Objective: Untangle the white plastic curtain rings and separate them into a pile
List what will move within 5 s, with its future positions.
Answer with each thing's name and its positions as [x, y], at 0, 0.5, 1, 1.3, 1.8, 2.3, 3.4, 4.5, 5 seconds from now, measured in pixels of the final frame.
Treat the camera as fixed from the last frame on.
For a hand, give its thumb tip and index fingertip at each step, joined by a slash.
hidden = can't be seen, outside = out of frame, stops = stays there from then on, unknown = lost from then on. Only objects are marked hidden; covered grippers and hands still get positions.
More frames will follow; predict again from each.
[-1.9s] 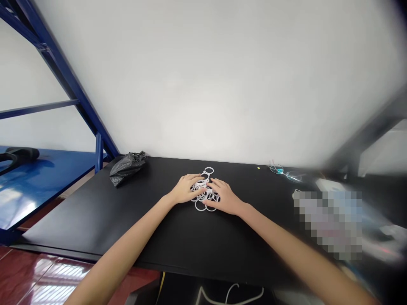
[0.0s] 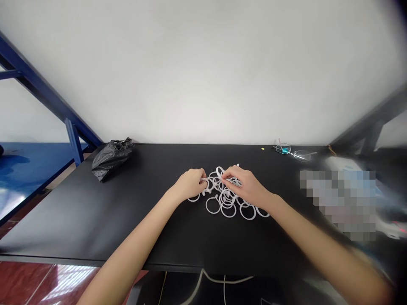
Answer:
bunch of white curtain rings: [200, 190] [194, 188] [189, 191] [205, 190] [208, 197] [206, 197] [200, 197] [199, 199] [204, 203]
left hand: [203, 182]/[204, 182] [197, 184]/[198, 181] [185, 186]/[189, 185] [209, 184]/[210, 183] [212, 191]/[218, 174] [213, 189]/[215, 172] [212, 191]/[214, 179] [215, 193]/[211, 185] [216, 199]/[217, 197]
right hand: [225, 180]/[224, 183] [230, 180]/[227, 184] [226, 185]/[221, 188] [224, 189]/[221, 194] [223, 195]/[219, 191] [225, 188]/[229, 185] [219, 191]/[219, 193] [219, 192]/[221, 197] [211, 202]/[225, 198]

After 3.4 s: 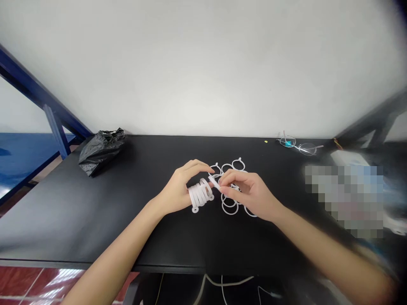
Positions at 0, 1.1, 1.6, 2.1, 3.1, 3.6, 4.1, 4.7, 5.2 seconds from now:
bunch of white curtain rings: [200, 195] [199, 198] [204, 202] [203, 200] [220, 200] [218, 208] [215, 202] [217, 207] [220, 226]
left hand: [213, 188]/[216, 174] [217, 191]/[212, 181] [217, 197]/[219, 195] [218, 191]/[222, 187] [220, 202]/[229, 186] [217, 209]/[219, 205] [218, 201]/[223, 199] [222, 209]/[223, 200] [224, 206]/[230, 215]
right hand: [221, 188]/[221, 191] [222, 190]/[223, 195] [212, 201]/[228, 196] [213, 211]/[222, 195] [214, 228]/[216, 217] [212, 208]/[210, 226] [213, 219]/[211, 227] [211, 223]/[213, 234] [218, 261]/[210, 262]

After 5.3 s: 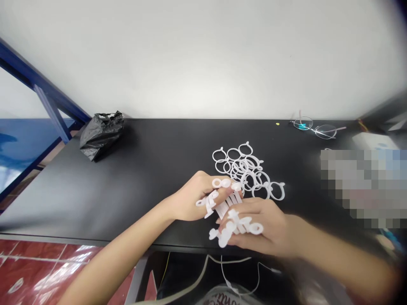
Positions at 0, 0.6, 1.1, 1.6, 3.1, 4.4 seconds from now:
bunch of white curtain rings: [228, 210] [170, 152] [174, 141] stops
bunch of white curtain rings: hidden hidden hidden hidden [236, 179] [233, 170]
left hand: [232, 187]/[238, 201] [164, 157]/[160, 157] [170, 144]/[167, 137] [226, 170]/[227, 154] [238, 167]/[238, 158] [221, 150]/[251, 155]
right hand: [225, 244]/[219, 246] [243, 153]/[235, 150] [280, 163]/[272, 163] [260, 181]/[245, 178] [244, 184]/[240, 183] [250, 165]/[250, 157]

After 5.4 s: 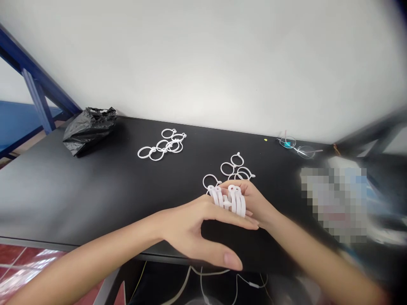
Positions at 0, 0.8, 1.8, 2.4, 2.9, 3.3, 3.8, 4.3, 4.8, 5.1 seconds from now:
bunch of white curtain rings: [228, 200] [227, 199] [222, 210] [217, 194] [217, 203] [218, 214] [213, 204] stops
left hand: [250, 286]/[269, 232] [245, 266]/[262, 231] [220, 242]/[193, 213] [211, 198]/[226, 183] [218, 201]/[216, 195] [224, 214]/[233, 203] [222, 201]/[223, 190] [217, 196]/[217, 197] [220, 205]/[215, 206] [218, 198]/[223, 188]
right hand: [218, 197]/[214, 194] [238, 207]/[209, 183] [226, 229]/[220, 201] [219, 222]/[219, 204] [211, 207]/[208, 220] [221, 230]/[212, 243] [220, 203]/[215, 217] [218, 200]/[220, 215] [221, 209]/[220, 228] [218, 195]/[213, 213]

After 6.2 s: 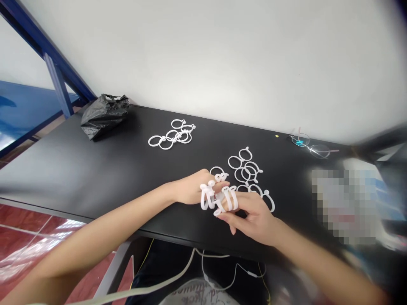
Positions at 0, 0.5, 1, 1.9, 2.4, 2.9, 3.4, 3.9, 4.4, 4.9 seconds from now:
bunch of white curtain rings: [219, 197] [222, 185] [208, 170] [169, 143] [169, 149] stops
bunch of white curtain rings: hidden hidden hidden [222, 186] [222, 186] [218, 179] [208, 168] [220, 173] [225, 166] [218, 164]
left hand: [224, 190]/[208, 196] [222, 187]/[233, 184] [202, 168]/[206, 175] [172, 139]/[168, 135] [202, 161]/[200, 155] [212, 178]/[213, 179] [210, 169]/[213, 155] [225, 161]/[227, 158] [224, 156]/[236, 155] [219, 147]/[223, 140]
right hand: [219, 214]/[225, 225] [212, 207]/[216, 208] [231, 182]/[227, 167] [264, 152]/[257, 151] [252, 178]/[251, 175] [247, 172]/[246, 175] [235, 178]/[235, 184] [236, 173]/[234, 177] [242, 162]/[242, 160] [238, 150]/[236, 151]

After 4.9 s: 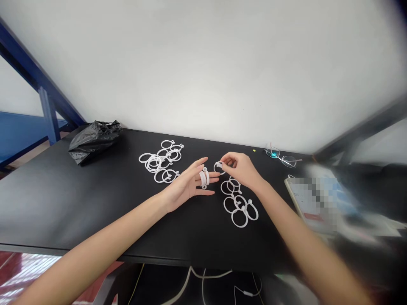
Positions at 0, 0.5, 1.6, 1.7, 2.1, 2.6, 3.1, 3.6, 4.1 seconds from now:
bunch of white curtain rings: [204, 178] [196, 173] [203, 180] [201, 177] [204, 182] [209, 184] [218, 190] [222, 196] [221, 199]
left hand: [204, 163]/[208, 157] [198, 159]/[204, 160] [199, 159]/[213, 163] [196, 157]/[213, 163] [203, 162]/[217, 171] [202, 163]/[220, 170] [230, 227]/[237, 212] [235, 240]/[242, 225] [222, 212]/[223, 232]
right hand: [222, 165]/[220, 165] [219, 169]/[218, 169] [232, 168]/[223, 166] [235, 171]/[233, 170] [233, 180]/[234, 182] [227, 180]/[223, 181] [227, 198]/[209, 198] [216, 199]/[214, 191] [227, 216]/[212, 195]

